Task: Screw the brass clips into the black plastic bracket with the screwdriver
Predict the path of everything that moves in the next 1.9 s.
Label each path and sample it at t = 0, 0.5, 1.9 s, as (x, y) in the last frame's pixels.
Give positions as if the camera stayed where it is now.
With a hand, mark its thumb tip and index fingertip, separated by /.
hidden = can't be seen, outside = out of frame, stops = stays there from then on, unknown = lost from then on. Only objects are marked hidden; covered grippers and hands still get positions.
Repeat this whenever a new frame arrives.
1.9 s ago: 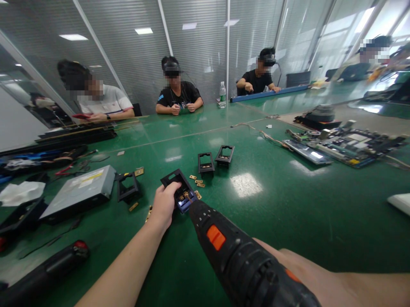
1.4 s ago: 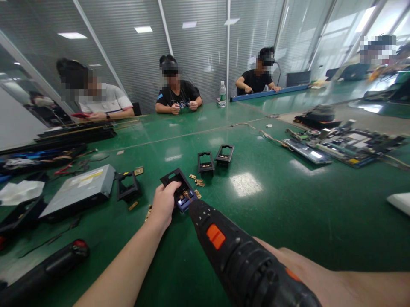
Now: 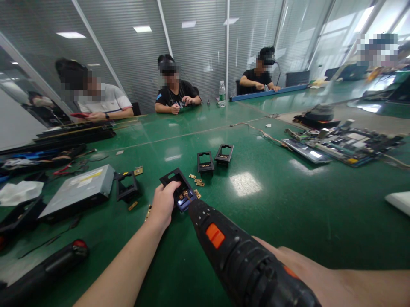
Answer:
right hand: outside/(219, 251) (253, 306)/(221, 249) (249, 303)/(220, 245)

